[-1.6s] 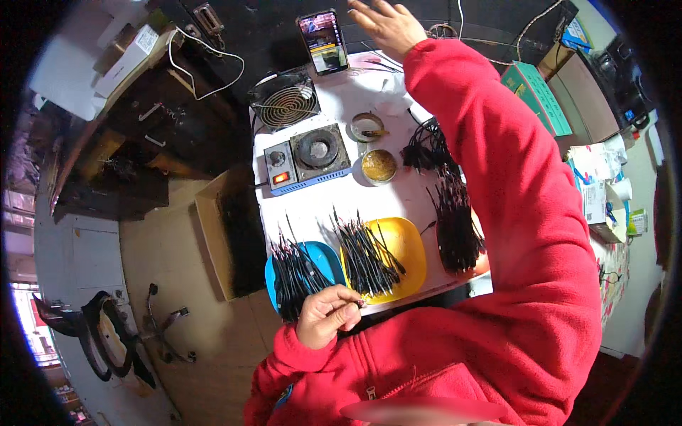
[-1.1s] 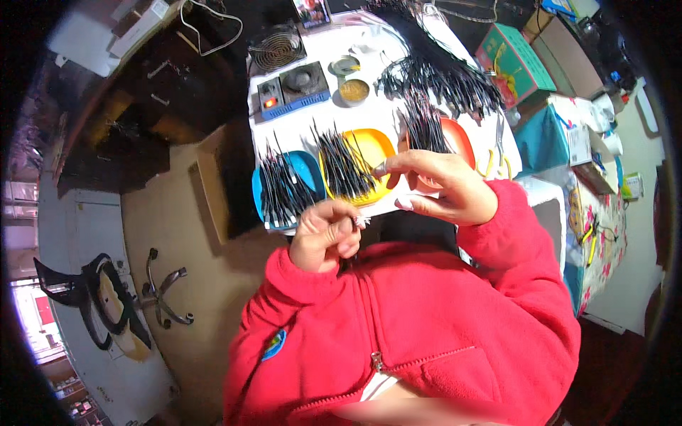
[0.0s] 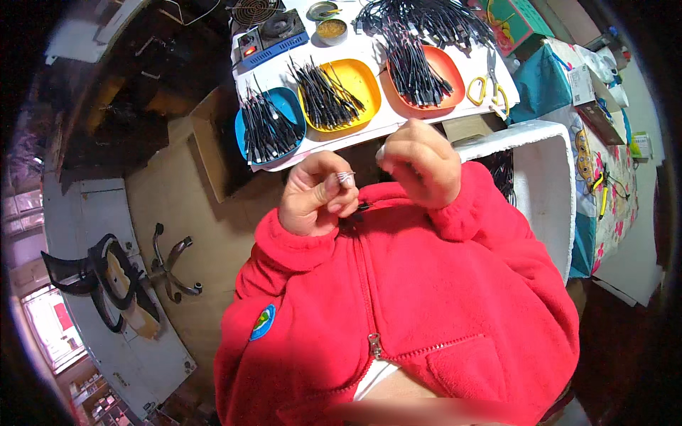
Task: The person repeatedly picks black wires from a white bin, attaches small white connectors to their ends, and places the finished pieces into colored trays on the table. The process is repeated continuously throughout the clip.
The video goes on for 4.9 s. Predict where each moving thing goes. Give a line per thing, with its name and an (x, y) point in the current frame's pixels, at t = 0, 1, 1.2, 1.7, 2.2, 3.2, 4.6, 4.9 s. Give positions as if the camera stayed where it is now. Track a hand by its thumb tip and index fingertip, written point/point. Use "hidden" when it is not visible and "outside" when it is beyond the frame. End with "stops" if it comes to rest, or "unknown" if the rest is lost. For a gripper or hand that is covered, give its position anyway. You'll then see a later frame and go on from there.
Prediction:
black multi-head cable bundle: (347, 181) (367, 186) (364, 184) (372, 185) (371, 180) (375, 169) (330, 33) (330, 32)
left hand: (327, 184)/(341, 178) (361, 185)/(369, 181) (359, 179)/(366, 178) (362, 180)/(368, 177) (361, 176)/(372, 172) (361, 173)/(370, 159) (326, 32)/(326, 28) (328, 31)/(327, 27)
right hand: (386, 160)/(387, 151) (384, 174)/(377, 182) (394, 178)/(392, 162) (386, 175)/(381, 183) (386, 181)/(387, 168) (384, 166)/(394, 156) (406, 122)/(407, 115) (405, 122)/(406, 117)

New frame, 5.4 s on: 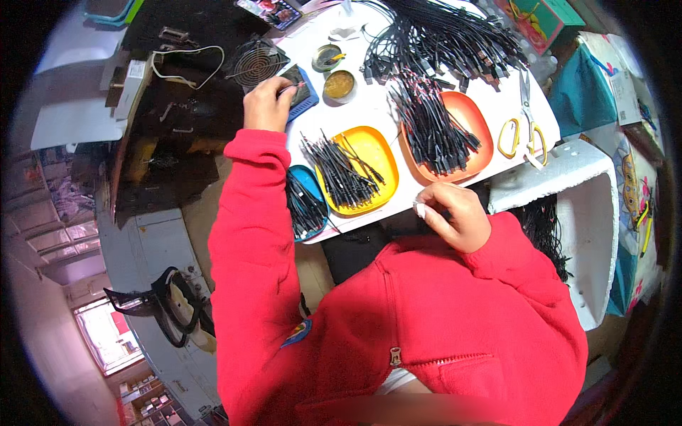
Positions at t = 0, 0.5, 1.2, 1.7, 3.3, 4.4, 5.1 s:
black multi-head cable bundle: (295, 86) (278, 91) (281, 91) (309, 160) (543, 210) hidden hidden
left hand: (291, 89)/(288, 85) (275, 95)/(272, 92) (276, 91)/(274, 89) (302, 167)/(303, 153) (364, 229)/(370, 223) (290, 173)/(285, 175) (285, 183)/(284, 181)
right hand: (423, 212)/(424, 203) (418, 212)/(420, 205) (420, 208)/(420, 201) (370, 247)/(368, 194) (539, 211)/(544, 205) (568, 200)/(564, 200) (362, 140)/(374, 137)

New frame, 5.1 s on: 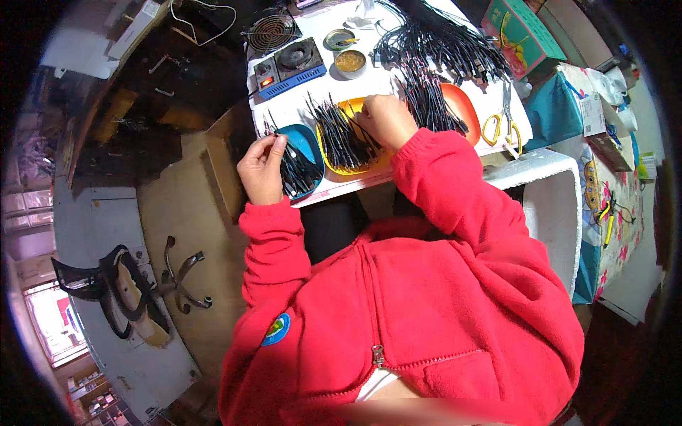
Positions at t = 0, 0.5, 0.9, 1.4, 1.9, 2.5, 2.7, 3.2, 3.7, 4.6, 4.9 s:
short black cable with silver plug: (286, 151) (294, 169) (341, 184) (346, 175) (354, 177) (358, 190) (361, 188) (374, 175) (374, 155) (361, 149) (360, 162)
short black cable with dark plug: (364, 130) (365, 94) (344, 188) (347, 178) (355, 178) (359, 191) (362, 190) (375, 176) (375, 156) (362, 150) (362, 163)
short black cable with red and white leads: hidden hidden hidden hidden hidden hidden hidden hidden (441, 105) (368, 166) (364, 181)
left hand: (281, 140)/(278, 139) (283, 159)/(295, 153) (324, 166)/(332, 153) (343, 172)/(348, 158) (346, 178)/(355, 172) (352, 195)/(362, 191) (357, 196)/(365, 190) (368, 184)/(371, 169) (370, 160)/(374, 154) (357, 149)/(362, 138) (355, 160)/(361, 150)
right hand: (360, 115)/(371, 115) (365, 89)/(371, 86) (350, 183)/(347, 179) (368, 172)/(370, 160) (368, 173)/(362, 166) (370, 187)/(360, 177) (373, 187)/(365, 177) (384, 164)/(378, 162) (445, 101)/(449, 102) (377, 162)/(387, 154) (370, 179)/(382, 171)

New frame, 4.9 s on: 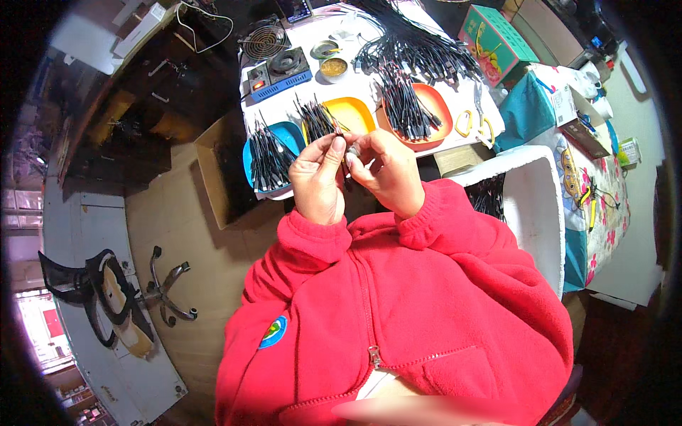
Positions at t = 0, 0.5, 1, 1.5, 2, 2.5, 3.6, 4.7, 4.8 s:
short black cable with silver plug: (341, 144) (345, 145) (350, 146) (353, 156) (356, 154) (344, 142) (266, 127) (340, 140) (343, 140)
short black cable with dark plug: (342, 145) (346, 146) (351, 147) (354, 157) (357, 155) (345, 143) (267, 127) (341, 141) (344, 141)
short black cable with red and white leads: (344, 162) (347, 147) (352, 148) (356, 158) (357, 155) (345, 143) (267, 127) (341, 140) (344, 140)
long black USB cable: hidden hidden hidden hidden hidden (429, 40) (307, 193) (360, 136) (363, 136)
left hand: (336, 141)/(342, 133) (339, 149)/(347, 144) (349, 153)/(354, 148) (346, 159)/(356, 155) (354, 158)/(363, 157) (341, 147)/(350, 151) (268, 131)/(281, 132) (337, 148)/(350, 150) (338, 148)/(353, 147)
right hand: (350, 160)/(361, 152) (360, 142)/(359, 134) (360, 146)/(358, 137) (361, 142)/(355, 143) (364, 134)/(357, 140) (438, 32)/(437, 32) (344, 209)/(350, 199) (393, 129)/(383, 124) (388, 132)/(378, 125)

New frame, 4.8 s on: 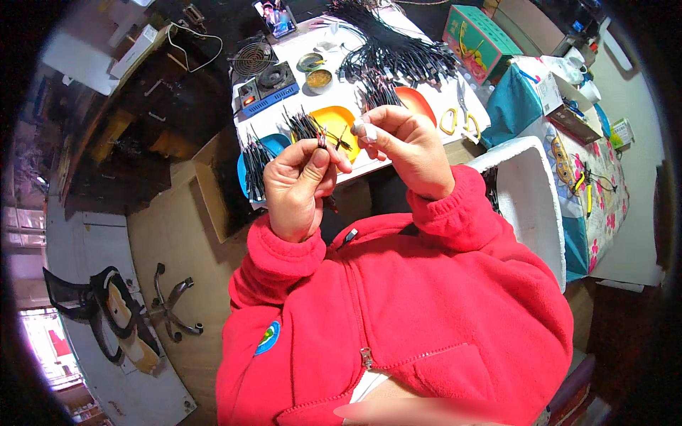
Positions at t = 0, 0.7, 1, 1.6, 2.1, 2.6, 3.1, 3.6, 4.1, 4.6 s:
short black cable with silver plug: (323, 144) (334, 148) (342, 149) (355, 159) (360, 165) (357, 159) (354, 169) (349, 191) (356, 193) (355, 188)
short black cable with dark plug: (324, 145) (335, 149) (343, 150) (356, 160) (360, 166) (357, 160) (354, 170) (349, 192) (356, 193) (355, 189)
short black cable with red and white leads: (324, 144) (335, 148) (343, 149) (356, 159) (360, 165) (358, 159) (355, 169) (350, 191) (357, 192) (356, 188)
long black USB cable: (341, 138) (351, 153) (357, 158) (359, 161) (363, 169) (359, 162) (354, 172) (348, 194) (356, 194) (355, 189)
left hand: (319, 152)/(333, 150) (331, 156)/(344, 157) (336, 157)/(352, 162) (348, 164)/(358, 158) (356, 171)/(367, 169) (355, 163)/(364, 164) (351, 173)/(358, 175) (344, 196)/(349, 204) (352, 196)/(356, 202) (349, 195)/(350, 189)
right hand: (366, 133)/(356, 128) (367, 156)/(368, 143) (365, 153)/(367, 139) (368, 147)/(361, 139) (363, 156)/(345, 143) (360, 150)/(349, 136) (355, 164)/(365, 164) (371, 196)/(365, 170) (366, 195)/(368, 183) (370, 181)/(367, 186)

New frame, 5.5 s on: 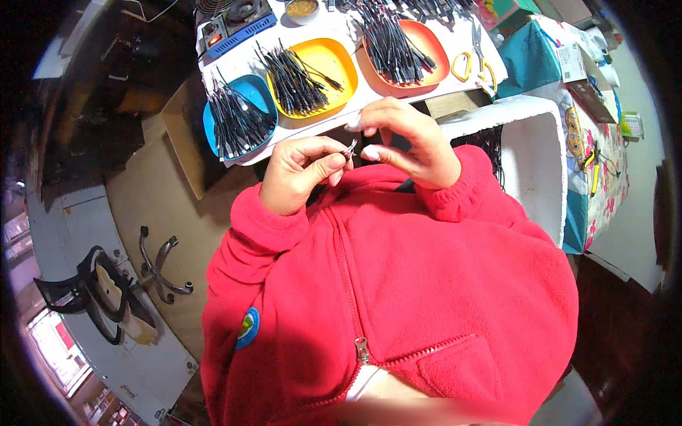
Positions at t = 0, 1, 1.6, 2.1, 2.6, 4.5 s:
short black cable with silver plug: (348, 152) (350, 163) (361, 164) (359, 163) (356, 169) (350, 132)
short black cable with dark plug: (348, 153) (350, 164) (361, 165) (359, 165) (356, 170) (350, 133)
short black cable with red and white leads: (350, 152) (351, 163) (362, 164) (360, 163) (357, 169) (351, 132)
long black USB cable: (347, 154) (348, 165) (360, 165) (358, 166) (355, 171) (349, 134)
left hand: (342, 158)/(349, 157) (333, 162)/(346, 159) (350, 165)/(356, 162) (350, 168)/(356, 160) (339, 170)/(354, 162) (337, 140)/(342, 130)
right hand: (369, 154)/(361, 131) (375, 164)/(365, 143) (368, 156)/(363, 162) (371, 167)/(372, 155) (372, 171)/(372, 159) (368, 132)/(364, 116)

